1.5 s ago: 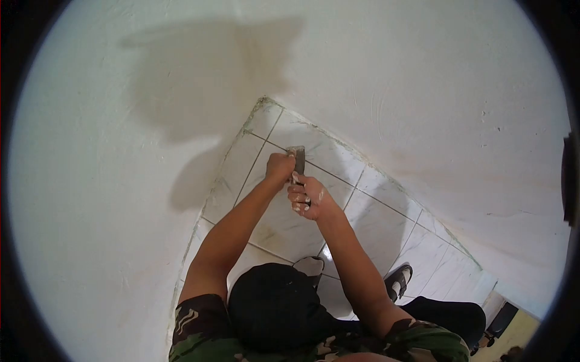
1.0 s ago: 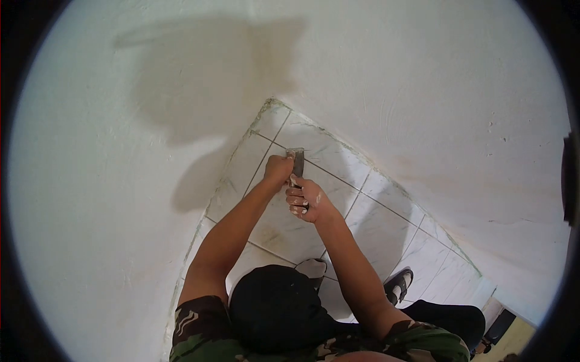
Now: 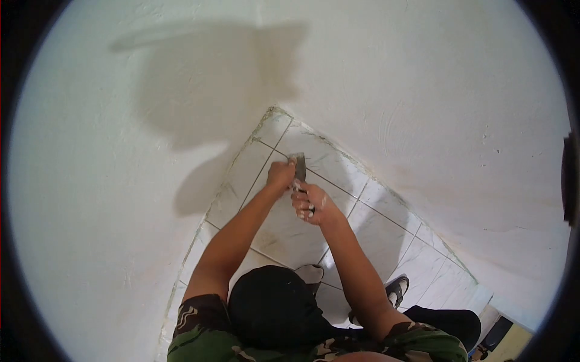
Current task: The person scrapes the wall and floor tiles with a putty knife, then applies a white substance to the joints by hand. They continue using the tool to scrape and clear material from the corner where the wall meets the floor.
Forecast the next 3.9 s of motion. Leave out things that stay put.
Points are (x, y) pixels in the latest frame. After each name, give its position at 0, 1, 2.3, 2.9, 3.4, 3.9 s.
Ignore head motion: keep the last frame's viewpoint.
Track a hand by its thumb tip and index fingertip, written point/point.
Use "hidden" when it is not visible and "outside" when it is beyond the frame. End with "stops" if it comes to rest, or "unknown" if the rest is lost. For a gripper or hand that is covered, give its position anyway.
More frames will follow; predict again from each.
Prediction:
metal putty knife with black handle: (300, 179) (278, 182) (278, 151) (279, 135) (284, 145) (272, 180)
left hand: (296, 159)/(293, 173) (269, 161)/(272, 175) (273, 137)/(269, 147) (273, 122)/(275, 136) (278, 128)/(277, 142) (261, 161)/(266, 174)
right hand: (297, 180)/(299, 189) (282, 179)/(283, 196) (275, 149)/(278, 160) (276, 133)/(281, 143) (282, 144)/(285, 156) (273, 177)/(272, 193)

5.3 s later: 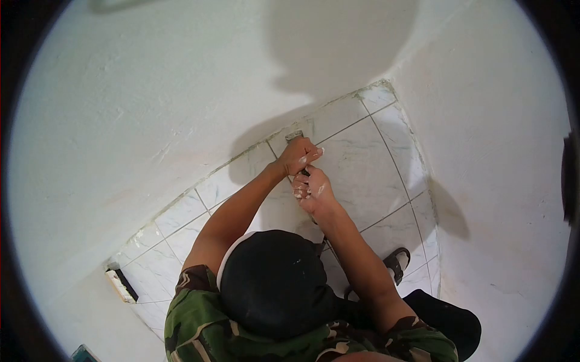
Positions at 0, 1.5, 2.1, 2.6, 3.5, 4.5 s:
metal putty knife with black handle: (302, 166) (305, 166) (301, 164) (302, 159) (300, 152) (320, 141)
left hand: (321, 154)/(305, 158) (324, 152)/(312, 155) (294, 169)/(304, 150) (298, 159)/(301, 144) (297, 157)/(299, 138) (316, 148)/(317, 129)
right hand: (305, 163)/(305, 172) (307, 165)/(308, 176) (303, 164)/(301, 178) (305, 158)/(304, 174) (304, 150)/(305, 165) (324, 140)/(326, 153)

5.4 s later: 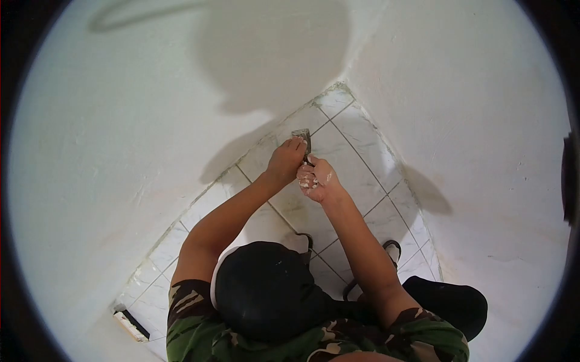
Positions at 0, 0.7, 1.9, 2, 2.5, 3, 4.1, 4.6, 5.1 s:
metal putty knife with black handle: (306, 157) (317, 139) (318, 121) (317, 129) (278, 176) (256, 220) (216, 210) (208, 229) (189, 236)
left hand: (300, 159)/(303, 143) (314, 144)/(316, 129) (317, 133)/(317, 119) (315, 133)/(317, 120) (277, 179)/(277, 165) (254, 217)/(250, 204) (221, 215)/(211, 200) (211, 230)/(202, 219) (196, 238)/(186, 227)
right hand: (308, 153)/(312, 166) (320, 132)/(321, 141) (316, 124)/(319, 133) (315, 124)/(321, 134) (276, 174)/(273, 188) (256, 217)/(262, 231) (214, 207)/(219, 221) (203, 226)/(208, 239) (185, 234)/(190, 248)

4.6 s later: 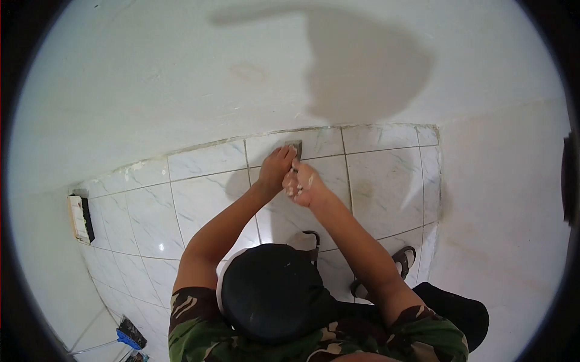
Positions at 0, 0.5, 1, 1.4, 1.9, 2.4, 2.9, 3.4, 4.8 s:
metal putty knife with black handle: (295, 163) (266, 157) (265, 159) (268, 155) (266, 167) (258, 156) (260, 173) (249, 159) (323, 175)
left hand: (290, 167)/(293, 150) (267, 165)/(267, 147) (264, 164)/(264, 148) (268, 165)/(268, 146) (264, 172)/(267, 156) (259, 163)/(257, 145) (258, 177)/(258, 161) (251, 166)/(247, 147) (316, 176)/(322, 163)
right hand: (294, 157)/(296, 172) (264, 153)/(266, 169) (261, 155)/(263, 168) (264, 156)/(267, 168) (264, 161)/(266, 175) (254, 154)/(261, 167) (256, 166)/(260, 182) (246, 161)/(253, 169) (324, 171)/(327, 186)

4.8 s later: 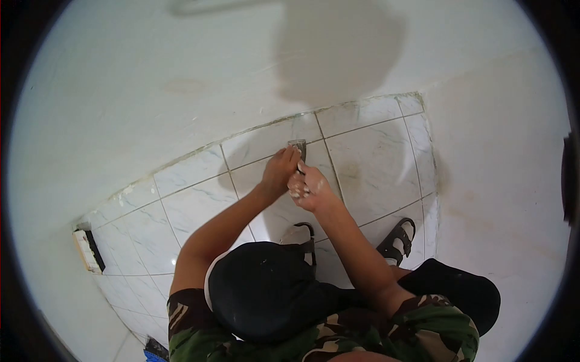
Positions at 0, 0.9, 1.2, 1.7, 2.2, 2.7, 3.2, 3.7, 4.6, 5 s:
metal putty knife with black handle: (300, 166) (322, 142) (328, 143) (328, 131) (269, 188) (238, 209) (208, 219) (170, 223) (146, 214) (149, 214)
left hand: (295, 167)/(298, 153) (316, 146)/(319, 132) (322, 147)/(326, 131) (323, 139)/(326, 125) (264, 191)/(266, 172) (219, 239)/(216, 226) (208, 228)/(202, 214) (170, 221)/(164, 210) (153, 217)/(146, 206) (155, 215)/(147, 204)
right hand: (300, 161)/(305, 177) (323, 140)/(330, 153) (327, 140)/(333, 152) (327, 129)/(332, 138) (275, 184)/(267, 201) (236, 214)/(242, 218) (210, 218)/(215, 229) (167, 223)/(171, 231) (142, 218)/(144, 224) (144, 218)/(145, 223)

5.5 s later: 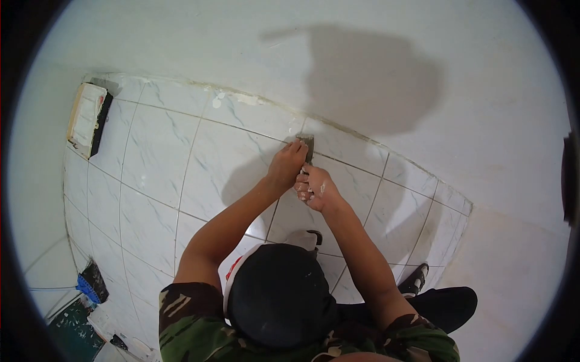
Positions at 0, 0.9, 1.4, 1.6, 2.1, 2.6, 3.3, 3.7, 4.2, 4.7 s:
metal putty knife with black handle: (306, 164) (299, 165) (297, 152) (294, 152) (297, 165) (288, 155) (271, 140) (257, 134) (249, 120) (250, 121)
left hand: (302, 160)/(304, 149) (293, 157)/(295, 146) (289, 151)/(291, 137) (286, 154)/(289, 140) (289, 163)/(292, 148) (280, 157)/(280, 144) (265, 144)/(263, 130) (253, 141)/(251, 126) (246, 131)/(245, 117) (248, 132)/(250, 119)
right hand: (304, 163)/(308, 173) (296, 164)/(298, 173) (294, 155)/(298, 164) (292, 153)/(296, 163) (293, 165)/(296, 177) (286, 155)/(292, 166) (271, 141)/(277, 150) (254, 139)/(259, 144) (242, 125)/(248, 129) (246, 122)/(250, 126)

